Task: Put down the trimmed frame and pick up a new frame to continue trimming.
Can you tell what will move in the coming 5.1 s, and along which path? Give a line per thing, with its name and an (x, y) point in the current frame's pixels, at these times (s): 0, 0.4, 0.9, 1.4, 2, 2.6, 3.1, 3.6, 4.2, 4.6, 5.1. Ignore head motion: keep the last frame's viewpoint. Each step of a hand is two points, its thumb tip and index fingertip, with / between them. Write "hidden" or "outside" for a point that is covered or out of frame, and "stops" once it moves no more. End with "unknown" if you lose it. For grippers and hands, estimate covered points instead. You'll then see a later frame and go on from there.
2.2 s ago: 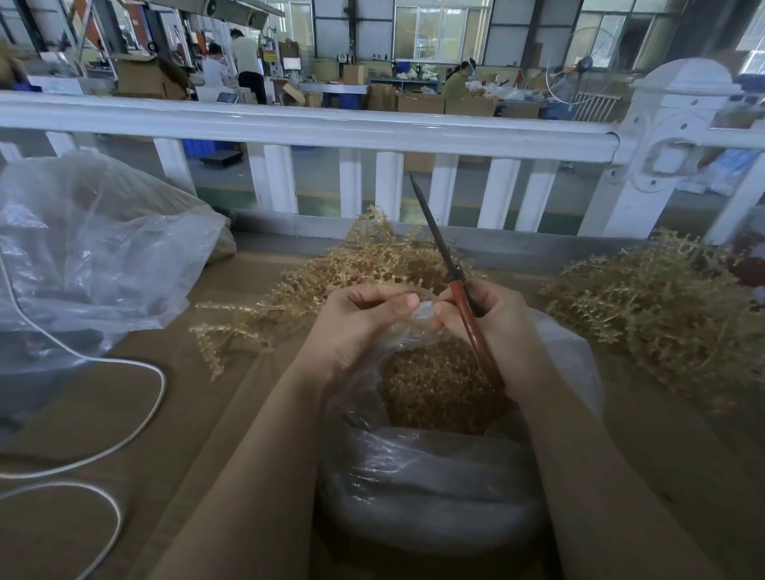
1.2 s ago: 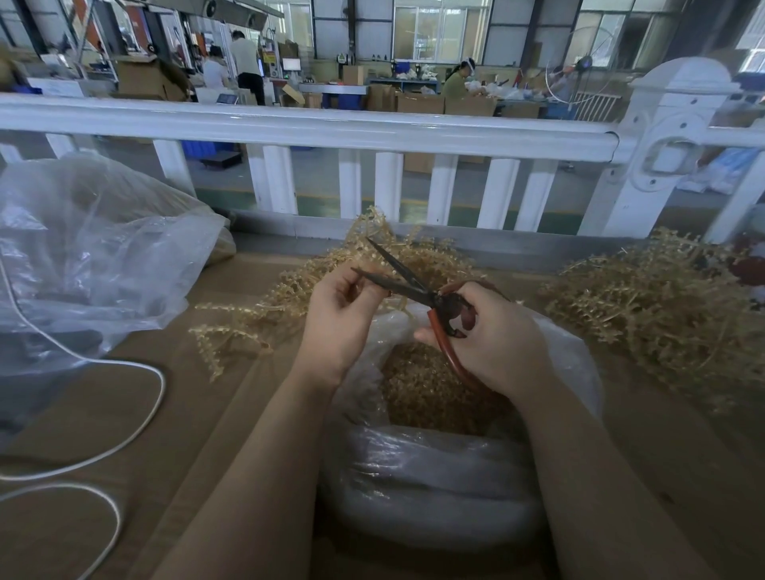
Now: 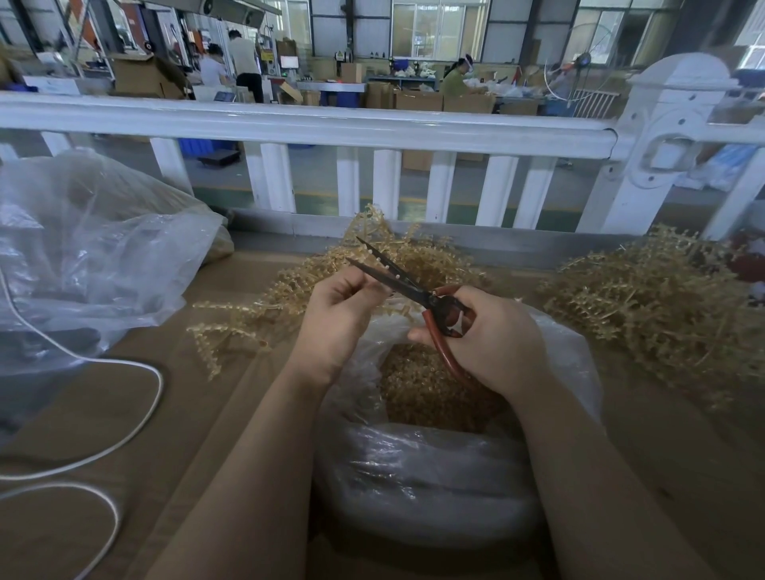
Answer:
small gold plastic sprue frame: (390, 277) (390, 279) (391, 278) (396, 285) (396, 285) (391, 284) (392, 288) (392, 291) (394, 292) (394, 295) (398, 305)
left hand: (381, 289)/(385, 296) (385, 293)/(396, 298) (378, 290)/(382, 295) (392, 301)/(399, 310) (397, 296)/(402, 307) (387, 279)/(396, 285) (384, 280)/(396, 285) (379, 283)/(386, 281) (382, 283)/(394, 284) (383, 281)/(395, 291) (385, 287)/(403, 283)
right hand: (410, 329)/(428, 303) (407, 331)/(428, 307) (410, 325)/(434, 315) (407, 333)/(432, 309) (407, 333)/(426, 306) (408, 331)/(433, 310) (407, 332)/(430, 308) (411, 326)/(434, 303) (425, 317)/(433, 301) stops

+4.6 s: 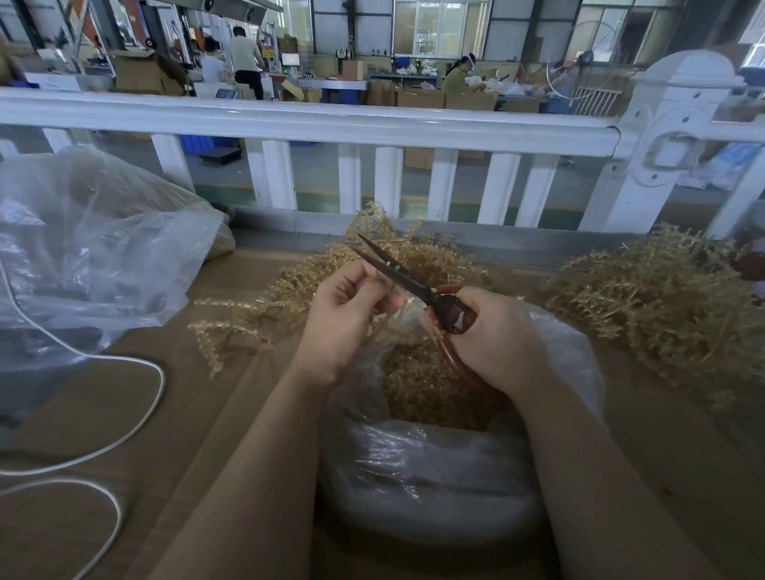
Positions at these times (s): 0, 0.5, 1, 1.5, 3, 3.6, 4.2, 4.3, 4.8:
red-handled scissors: (435, 300) (434, 298) (434, 299) (458, 274) (457, 270) (462, 262) (470, 260) (477, 256) (479, 256)
small gold plastic sprue frame: (394, 293) (399, 303) (397, 303) (402, 303) (420, 292) (420, 280) (431, 288) (435, 287) (427, 271)
left hand: (384, 279)/(396, 289) (386, 285)/(404, 281) (383, 280)/(397, 286) (387, 284)/(392, 297) (399, 278)/(408, 287) (383, 273)/(389, 273) (411, 289)/(420, 289) (428, 296)/(420, 300) (398, 284)/(382, 284)
right hand: (421, 312)/(431, 300) (422, 318)/(432, 295) (423, 319)/(431, 302) (435, 301)/(441, 305) (425, 310)/(431, 303) (427, 311)/(434, 296) (430, 298)/(432, 297) (436, 295)/(437, 293) (451, 276)/(438, 294)

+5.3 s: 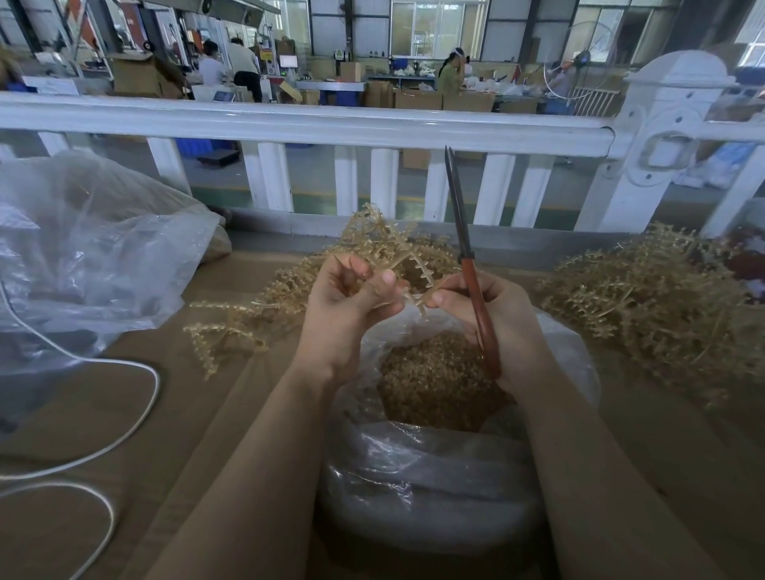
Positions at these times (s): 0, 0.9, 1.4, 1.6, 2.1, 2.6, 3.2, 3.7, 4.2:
red-handled scissors: (466, 258) (448, 266) (446, 266) (439, 278) (437, 299) stops
small gold plastic sprue frame: (411, 270) (397, 271) (397, 273) (385, 270) (377, 267) (371, 263) (369, 260) (375, 264) (375, 264)
left hand: (394, 279)/(368, 272) (410, 304)/(373, 267) (417, 302)/(394, 278) (402, 291)/(381, 274) (390, 292)/(379, 274) (386, 290)/(376, 279) (381, 289)/(373, 270) (387, 292)/(371, 266) (382, 276)/(367, 258)
right hand: (430, 297)/(435, 294) (409, 307)/(427, 294) (413, 299)/(431, 285) (418, 302)/(435, 291) (411, 332)/(436, 304) (414, 327)/(435, 305) stops

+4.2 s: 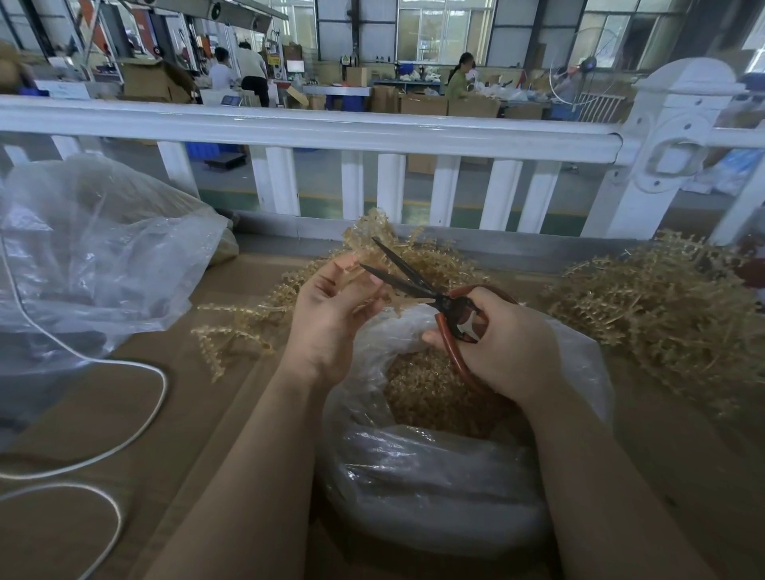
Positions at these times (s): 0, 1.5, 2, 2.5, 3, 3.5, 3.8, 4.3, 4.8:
red-handled scissors: (445, 304) (442, 301) (439, 294) (476, 272) (505, 255) (441, 296) (438, 303) stops
small gold plastic sprue frame: (382, 269) (378, 265) (401, 286) (423, 304) (433, 286) (403, 297) (401, 297) (404, 294) (406, 280)
left hand: (389, 280)/(375, 262) (387, 289)/(359, 253) (411, 305)/(395, 267) (391, 307)/(382, 286) (416, 319)/(383, 294) (392, 291)/(387, 293) (388, 296)/(392, 291) (393, 296)/(399, 294) (401, 296)/(391, 285)
right hand: (425, 330)/(445, 305) (420, 323)/(448, 311) (419, 320)/(432, 319) (454, 292)/(459, 293) (472, 282)/(475, 290) (415, 323)/(441, 301) (414, 330)/(447, 309) (415, 329)/(440, 301) (416, 326)/(440, 307)

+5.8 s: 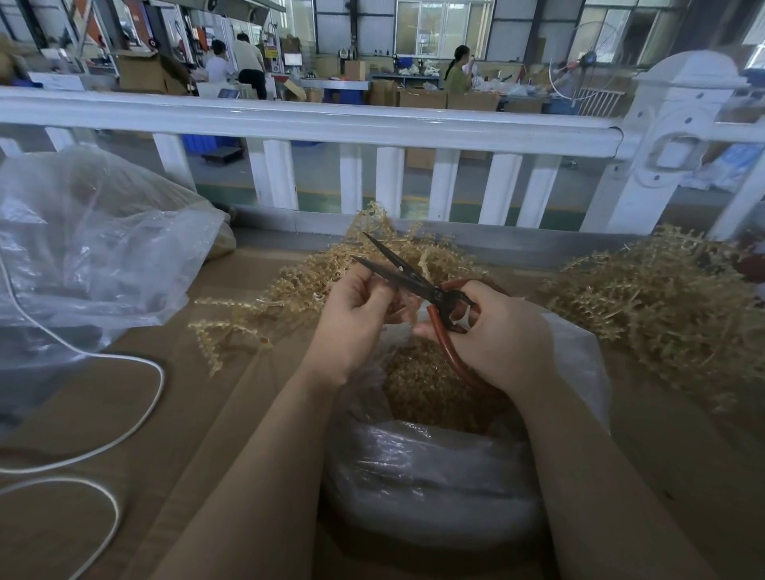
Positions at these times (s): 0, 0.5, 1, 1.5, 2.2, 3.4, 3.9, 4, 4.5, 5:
red-handled scissors: (439, 298) (439, 297) (447, 279) (490, 253) (486, 250) (437, 295) stops
small gold plastic sprue frame: (409, 277) (408, 277) (409, 282) (433, 283) (421, 267) (394, 262) (393, 266) (393, 266) (391, 264) (386, 261)
left hand: (388, 280)/(403, 282) (387, 283)/(405, 277) (382, 276)/(395, 276) (392, 272)/(413, 293) (396, 285)/(408, 276) (388, 277)/(389, 266) (390, 283)/(392, 276) (390, 282)/(393, 277) (391, 284)/(388, 285) (387, 289)/(391, 283)
right hand: (414, 318)/(440, 297) (416, 318)/(436, 296) (421, 307)/(443, 306) (455, 283)/(457, 292) (449, 277)/(463, 276) (412, 317)/(443, 297) (418, 315)/(443, 295) (418, 313)/(444, 295) (415, 316)/(442, 299) (414, 314)/(449, 299)

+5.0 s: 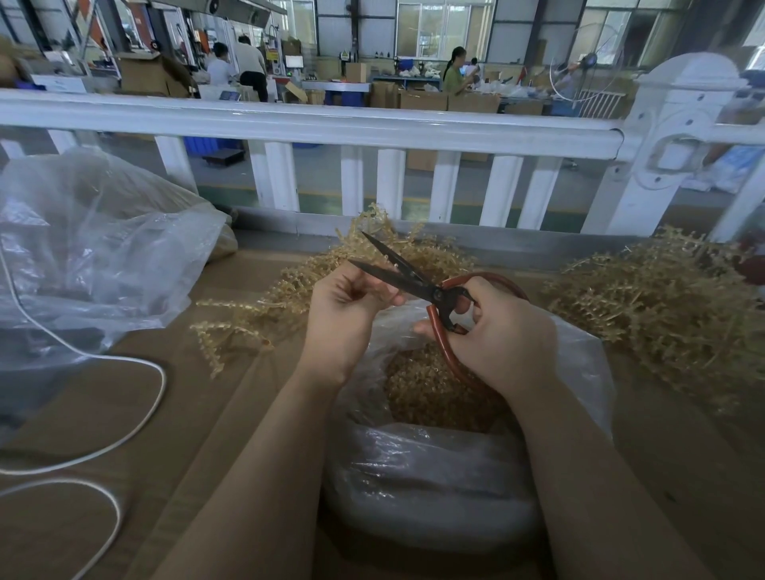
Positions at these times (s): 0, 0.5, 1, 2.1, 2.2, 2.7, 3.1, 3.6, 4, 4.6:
small gold plastic sprue frame: (387, 263) (389, 264) (393, 266) (409, 277) (406, 273) (370, 252) (362, 253) (367, 250) (367, 254) (376, 255)
left hand: (388, 291)/(392, 285) (390, 288)/(392, 288) (393, 287)/(392, 289) (404, 284)/(406, 291) (399, 282)/(404, 289) (380, 277)/(382, 272) (382, 276)/(380, 267) (377, 276)/(373, 272) (385, 277)/(380, 266) (381, 278)/(371, 272)
right hand: (415, 316)/(450, 301) (417, 316)/(444, 298) (416, 320)/(442, 299) (421, 318)/(428, 314) (419, 308)/(432, 309) (411, 322)/(443, 297) stops

